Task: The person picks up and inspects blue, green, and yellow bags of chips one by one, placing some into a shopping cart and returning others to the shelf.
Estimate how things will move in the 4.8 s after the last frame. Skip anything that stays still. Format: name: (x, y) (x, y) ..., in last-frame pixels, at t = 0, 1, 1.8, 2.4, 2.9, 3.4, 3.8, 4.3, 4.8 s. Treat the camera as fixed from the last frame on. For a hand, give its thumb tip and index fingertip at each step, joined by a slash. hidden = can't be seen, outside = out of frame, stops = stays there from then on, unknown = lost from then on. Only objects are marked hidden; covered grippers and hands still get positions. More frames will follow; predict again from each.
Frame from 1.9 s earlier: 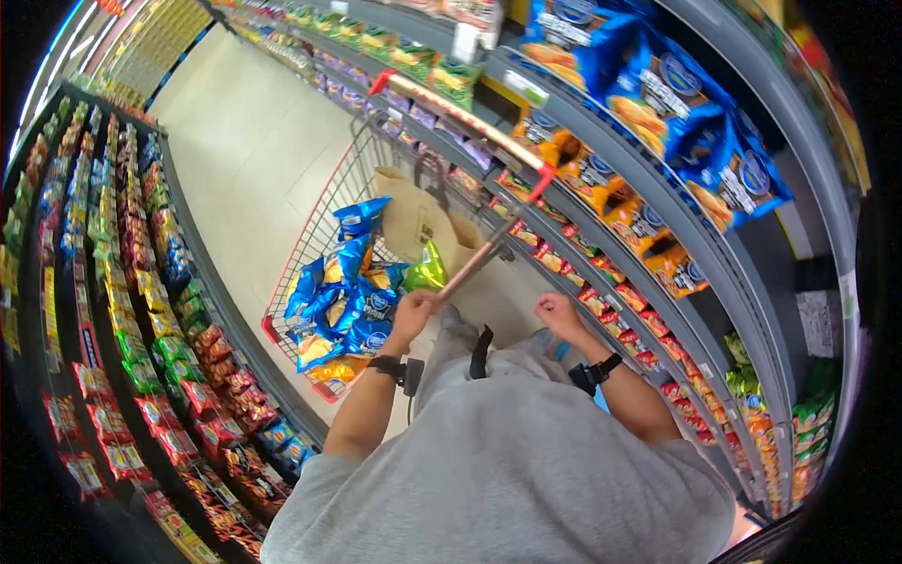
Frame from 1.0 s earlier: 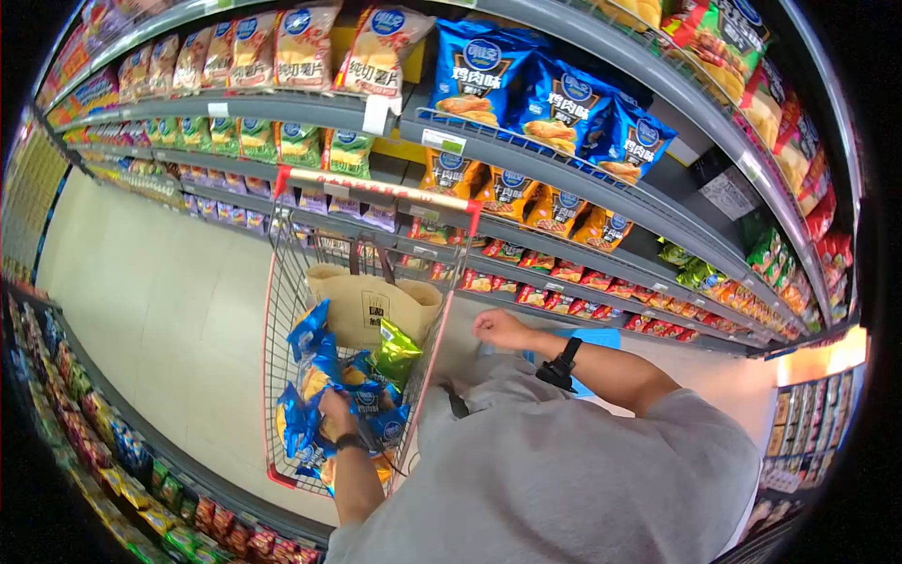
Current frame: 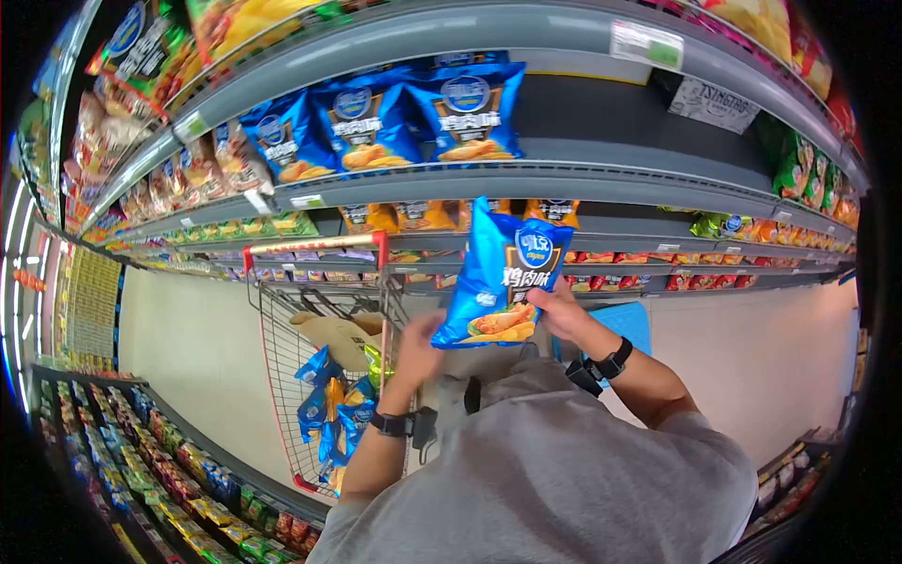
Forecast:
blue chicken-flavor chip bag: (503, 279) (592, 258) (575, 282) (601, 253) (586, 209) (470, 220) (402, 142) (396, 113) (406, 117)
left hand: (454, 332)/(455, 316) (571, 294)/(553, 255) (564, 299)/(539, 270) (566, 299)/(550, 257) (552, 301)/(528, 247) (451, 259)/(448, 233) (342, 146)/(379, 163) (311, 99)/(302, 76) (314, 97)/(297, 74)
right hand: (526, 291)/(516, 265) (594, 276)/(593, 244) (600, 269)/(581, 260) (624, 241)/(597, 241) (604, 239)/(602, 193) (544, 274)/(527, 185) (443, 198)/(438, 122) (377, 65)/(377, 44) (372, 77)/(374, 50)

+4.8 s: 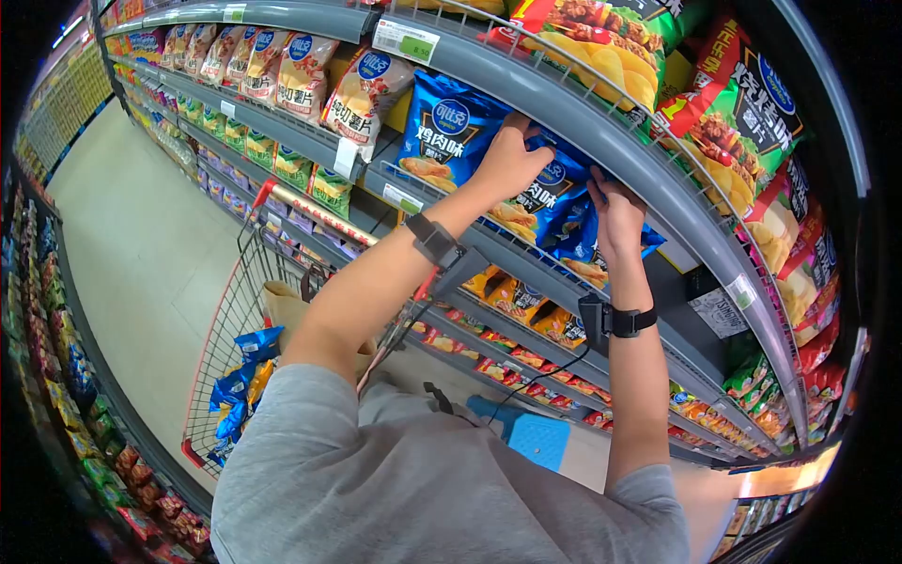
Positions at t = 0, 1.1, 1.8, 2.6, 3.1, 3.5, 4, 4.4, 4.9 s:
orange-yellow beef-flavor chip bag: hidden (264, 487) (264, 487) (287, 477) (279, 474) (272, 474) (343, 459) (403, 445) (470, 430)
left hand: (551, 149)/(545, 110) (350, 471)/(350, 466) (271, 483)/(269, 476) (270, 489)/(271, 485) (275, 489)/(274, 487) (249, 485)/(248, 482) (331, 471)/(332, 466) (380, 442)/(380, 406) (487, 436)/(482, 409)
right hand: (601, 180)/(612, 159) (442, 407)/(437, 406) (326, 439)/(322, 438) (324, 443)/(321, 442) (345, 451)/(342, 450) (309, 496)/(296, 457) (333, 495)/(335, 454) (415, 462)/(424, 434) (508, 444)/(502, 422)

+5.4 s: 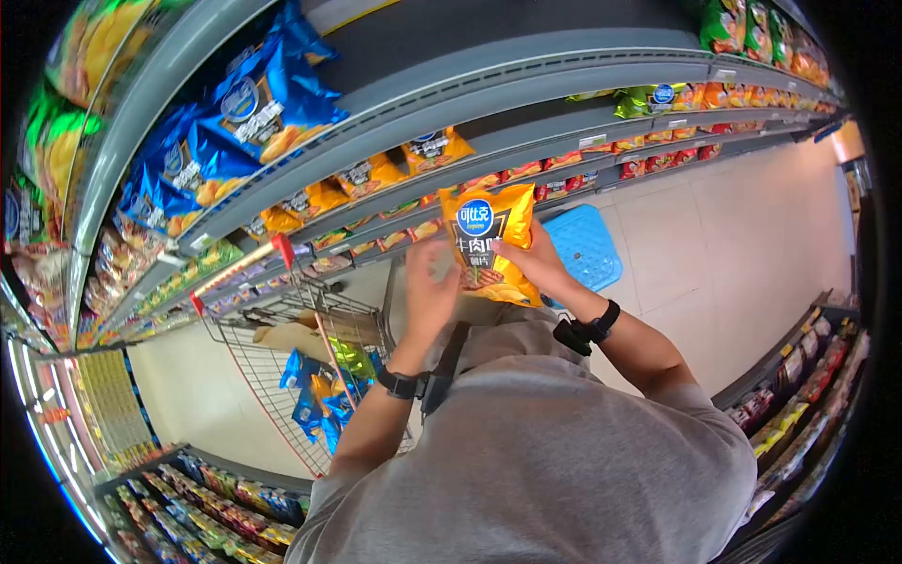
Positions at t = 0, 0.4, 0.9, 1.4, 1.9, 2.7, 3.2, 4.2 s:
orange-yellow beef-flavor chip bag: (492, 243) (477, 217) (518, 216) (533, 192) (518, 181) (509, 129) (500, 124) (500, 124)
left hand: (460, 267)/(437, 238) (469, 223)/(460, 204) (494, 195)/(495, 191) (512, 211)/(490, 183) (503, 184)/(494, 170) (490, 141)/(483, 132) (441, 272)/(441, 267) (351, 411)/(349, 403)
right hand: (494, 245)/(500, 220) (527, 220)/(526, 182) (548, 189)/(521, 196) (534, 203)/(536, 177) (536, 191)/(535, 169) (521, 143)/(527, 118) (530, 186)/(527, 181) (415, 328)/(413, 323)

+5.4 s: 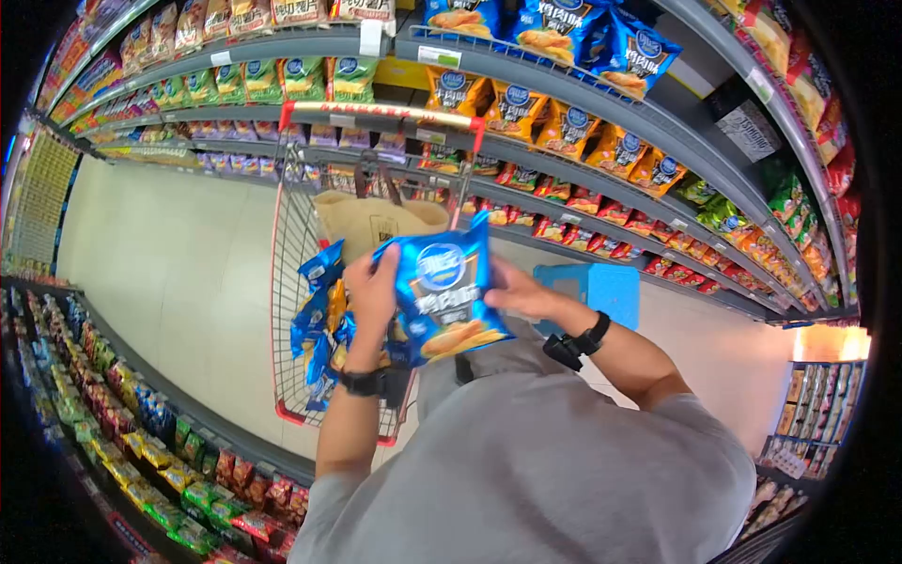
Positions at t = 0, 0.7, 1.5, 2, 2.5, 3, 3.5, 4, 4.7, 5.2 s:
blue chicken-flavor chip bag: (443, 295) (608, 244) (693, 217) (692, 211) (697, 200) (728, 193) (730, 172) (721, 118) (678, 65) (665, 65)
left hand: (392, 248)/(394, 263) (598, 247)/(575, 216) (684, 205)/(670, 194) (689, 191)/(675, 189) (693, 189)/(672, 182) (727, 202)/(726, 185) (714, 182)/(726, 157) (721, 123)/(706, 102) (677, 67)/(665, 35) (697, 116)/(691, 99)
right hand: (480, 298)/(462, 255) (620, 253)/(607, 231) (710, 226)/(692, 211) (709, 210)/(685, 208) (709, 203)/(690, 199) (736, 192)/(712, 186) (739, 183)/(728, 173) (735, 148)/(736, 133) (684, 83)/(687, 69) (701, 100)/(698, 84)

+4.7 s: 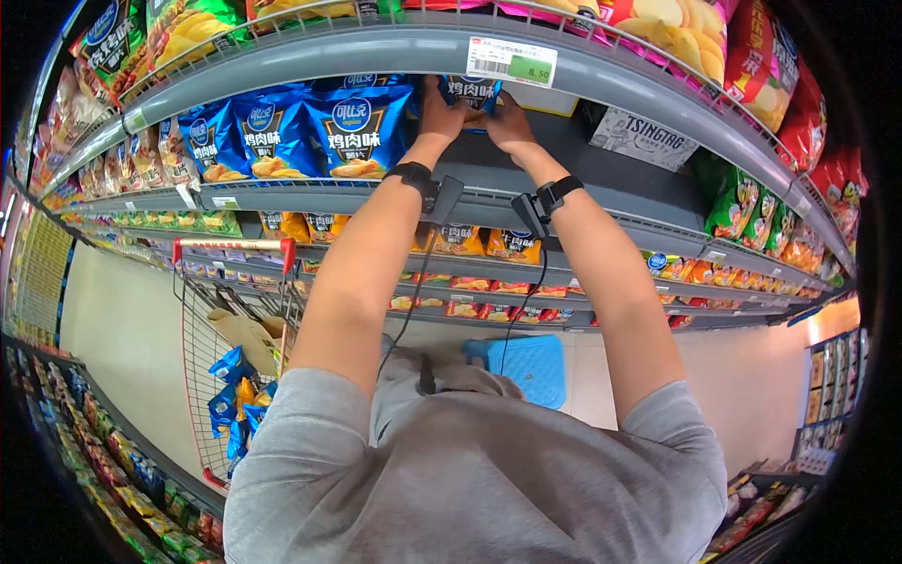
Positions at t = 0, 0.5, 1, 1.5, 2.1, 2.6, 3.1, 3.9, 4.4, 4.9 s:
blue chicken-flavor chip bag: hidden (263, 427) (263, 427) (263, 427) (266, 413) (244, 414) (221, 367) (332, 317) (397, 307) (476, 294)
left hand: (466, 101)/(436, 68) (460, 169)/(458, 144) (310, 374)/(314, 363) (269, 432)/(267, 427) (242, 406)/(233, 403) (217, 409)/(219, 415) (179, 353)/(180, 344) (293, 351)/(285, 313) (377, 308)/(382, 290) (463, 303)/(449, 265)
right hand: (484, 116)/(494, 93) (484, 135)/(475, 115) (358, 326)/(348, 328) (262, 395)/(261, 396) (265, 391)/(266, 390) (262, 390)/(263, 384) (210, 368)/(220, 352) (321, 330)/(345, 308) (427, 324)/(434, 283) (500, 301)/(501, 280)

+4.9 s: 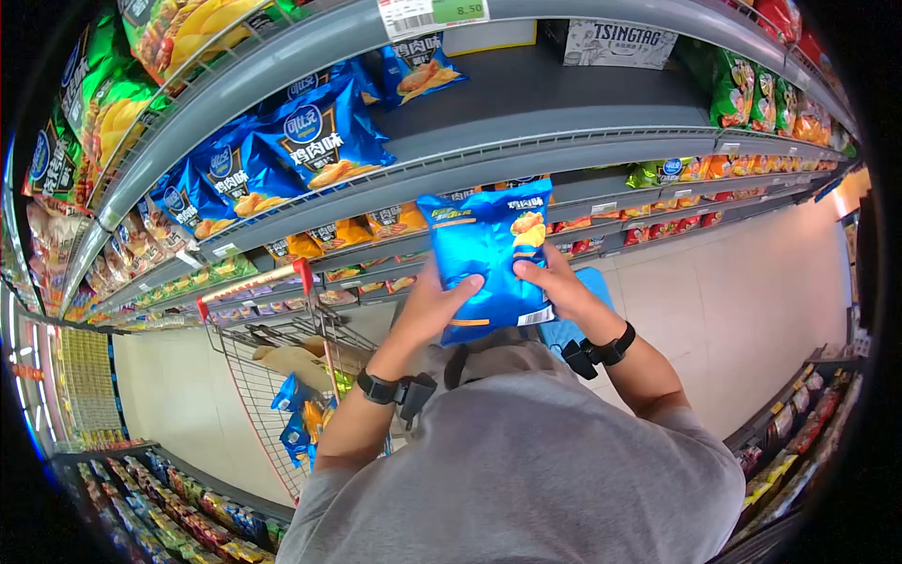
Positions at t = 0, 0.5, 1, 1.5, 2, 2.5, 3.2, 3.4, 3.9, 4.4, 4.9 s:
blue chicken-flavor chip bag: (492, 261) (524, 211) (553, 168) (493, 104) (504, 56) (503, 61) (495, 62) (496, 61) (502, 46) stops
left hand: (479, 276)/(455, 239) (475, 260)/(464, 223) (478, 250)/(477, 207) (502, 123)/(471, 98) (492, 60)/(464, 37) (471, 65)/(457, 53) (427, 85)/(425, 87) (430, 84)/(424, 87) (447, 112)/(438, 99) (376, 359)/(379, 352) (329, 410)/(332, 406)
right hand: (517, 263)/(514, 237) (562, 191)/(531, 195) (576, 173)/(573, 158) (554, 155)/(559, 107) (525, 72)/(535, 42) (511, 63)/(522, 34) (502, 65)/(492, 59) (500, 67)/(489, 57) (494, 89)/(488, 72) (416, 311)/(408, 306) (325, 409)/(325, 405)

